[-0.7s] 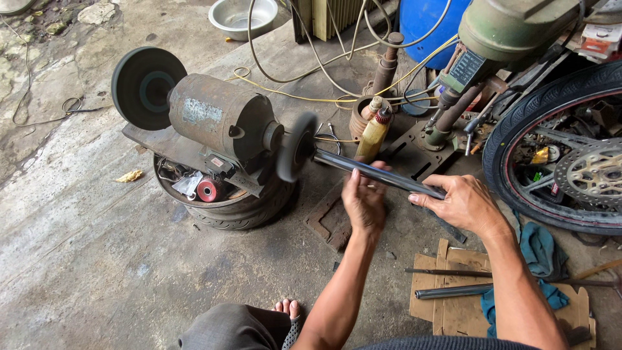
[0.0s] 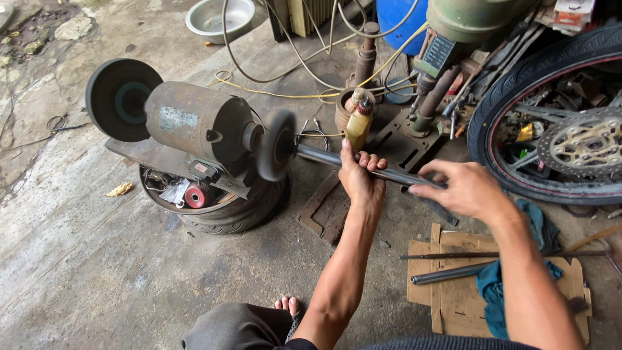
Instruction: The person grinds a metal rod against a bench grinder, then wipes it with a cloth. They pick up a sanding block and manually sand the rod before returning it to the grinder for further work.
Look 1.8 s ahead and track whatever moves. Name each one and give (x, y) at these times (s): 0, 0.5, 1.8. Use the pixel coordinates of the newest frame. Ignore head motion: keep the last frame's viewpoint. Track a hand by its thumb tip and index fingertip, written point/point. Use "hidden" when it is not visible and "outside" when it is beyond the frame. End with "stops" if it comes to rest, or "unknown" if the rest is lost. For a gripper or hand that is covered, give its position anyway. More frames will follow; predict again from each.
shiny metal rod: (370, 170) (441, 238) (409, 228)
left hand: (343, 141)/(355, 160) (435, 201)/(427, 225) (395, 191)/(393, 206)
right hand: (418, 191)/(423, 180) (515, 249)/(471, 253) (471, 292)/(473, 278)

